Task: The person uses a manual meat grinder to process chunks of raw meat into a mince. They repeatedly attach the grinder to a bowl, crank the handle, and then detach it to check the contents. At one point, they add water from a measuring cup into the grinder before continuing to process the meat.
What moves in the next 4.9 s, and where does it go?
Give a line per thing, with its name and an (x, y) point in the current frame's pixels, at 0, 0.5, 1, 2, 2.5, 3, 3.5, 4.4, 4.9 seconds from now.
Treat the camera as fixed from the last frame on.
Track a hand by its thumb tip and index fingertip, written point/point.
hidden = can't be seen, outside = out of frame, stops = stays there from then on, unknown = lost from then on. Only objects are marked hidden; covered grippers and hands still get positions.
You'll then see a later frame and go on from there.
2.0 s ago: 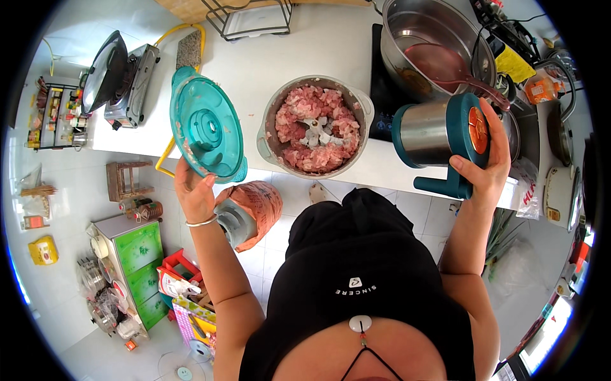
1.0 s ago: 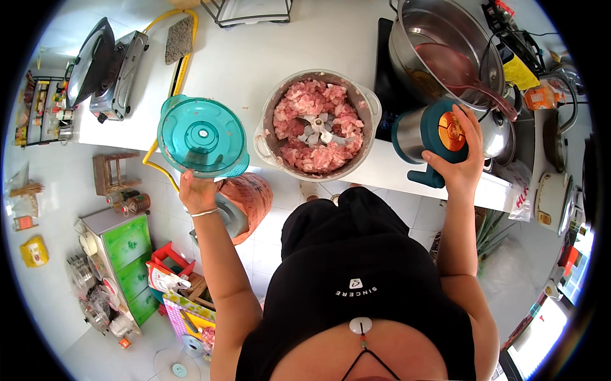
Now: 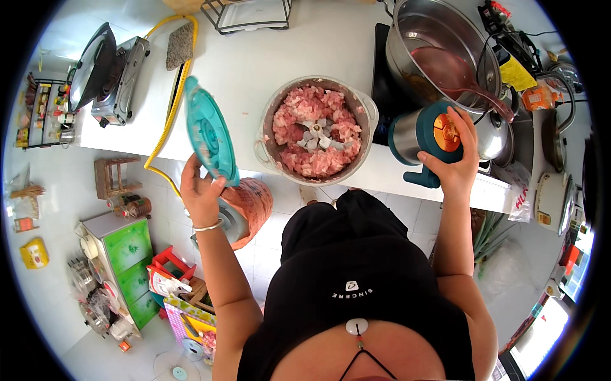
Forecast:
teal plastic grinder lid: (211, 133) (310, 126) (315, 127) (303, 143) (316, 146) stops
steel and teal grinder motor with orange button: (427, 136) (429, 136) (434, 141) (301, 123) (311, 115) stops
left hand: (221, 178)/(201, 151) (310, 187)/(314, 147) (309, 181)/(320, 145) (276, 162)/(249, 127) (321, 145)/(283, 78) (325, 155)/(270, 84) (330, 139)/(276, 74) (326, 134)/(285, 77) (326, 134)/(286, 78)
right hand: (424, 155)/(449, 111) (425, 155)/(453, 112) (430, 164)/(461, 113) (310, 153)/(290, 82) (307, 149)/(314, 66) (310, 147)/(305, 68) (317, 85)/(316, 62) (311, 104)/(299, 78) (312, 104)/(298, 77)

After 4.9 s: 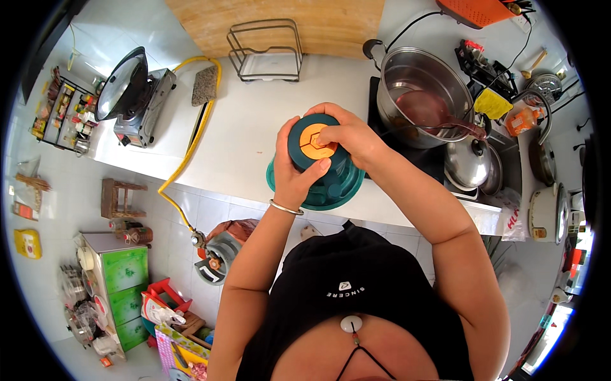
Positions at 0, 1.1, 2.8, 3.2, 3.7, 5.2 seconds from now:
steel and teal grinder motor with orange button: (317, 146) (317, 149) (319, 148) (317, 149) (306, 152) (323, 149)
translucent pink plastic water ladle: (430, 111) (429, 113) (422, 97) stops
left hand: (328, 160)/(300, 119) (316, 161)/(289, 120) (322, 171)/(316, 136) (330, 173)/(283, 119) (319, 199)/(272, 145) (324, 180)/(298, 131)
right hand: (318, 138)/(308, 120) (454, 124)/(454, 117) (333, 171)/(323, 124) (320, 166)/(315, 131) (315, 174)/(290, 119) (321, 138)/(315, 119)

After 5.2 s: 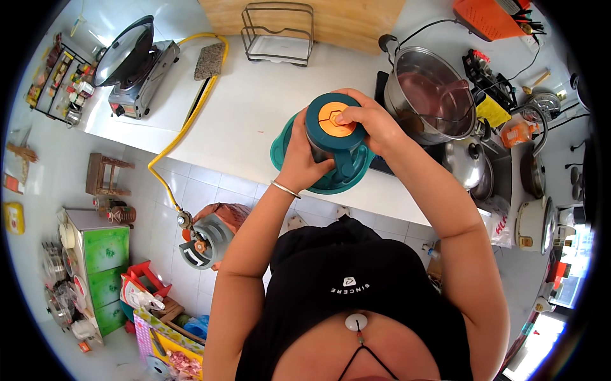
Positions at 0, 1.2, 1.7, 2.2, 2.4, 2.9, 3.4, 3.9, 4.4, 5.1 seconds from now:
teal plastic grinder lid: (323, 164) (323, 164) (323, 164) (323, 164) (323, 164) (323, 164) (330, 158) (326, 147) (328, 144) (343, 142)
steel and teal grinder motor with orange button: (334, 129) (301, 131) (293, 138) (290, 138) (284, 143) (312, 135) (326, 122) (442, 109) (457, 136) (449, 154)
left hand: (330, 161)/(310, 108) (300, 159)/(290, 124) (301, 168)/(288, 137) (298, 169)/(285, 140) (295, 168)/(284, 139) (319, 168)/(304, 125) (331, 172)/(282, 122) (335, 191)/(327, 148) (339, 190)/(334, 150) (456, 183)/(445, 113)
right hand: (336, 116)/(329, 98) (492, 64)/(505, 50) (539, 45)/(538, 44) (521, 58)/(531, 46) (527, 58)/(534, 48) (404, 98)/(395, 41) (341, 142)/(313, 82) (485, 102)/(450, 71) (498, 138)/(462, 104) (472, 160)/(440, 119)

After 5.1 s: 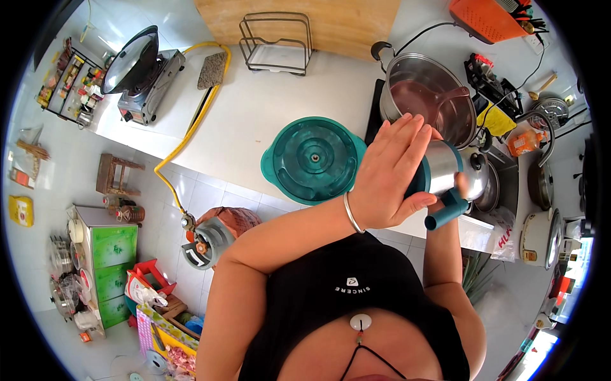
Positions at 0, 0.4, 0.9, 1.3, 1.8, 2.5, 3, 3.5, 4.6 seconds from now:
teal plastic grinder lid: (314, 159) (316, 157) (254, 116) (225, 152) (226, 159) (238, 147) stops
steel and teal grinder motor with orange button: (434, 170) (437, 181) (399, 176) (390, 163) (389, 159) (386, 157) (394, 157) stops
left hand: (435, 203)/(426, 127) (321, 204)/(327, 168) (263, 160)/(243, 123) (226, 173)/(212, 154) (206, 175)/(210, 163) (208, 171)/(221, 164) (214, 170)/(225, 166) (216, 170)/(225, 167) (223, 170)/(228, 167)
right hand: (463, 175)/(432, 131) (466, 196)/(462, 145) (397, 191)/(410, 148) (387, 173)/(397, 138) (391, 164)/(402, 141) (400, 156)/(397, 145) (419, 156)/(419, 143) (419, 170)/(428, 154) (418, 173)/(422, 159)

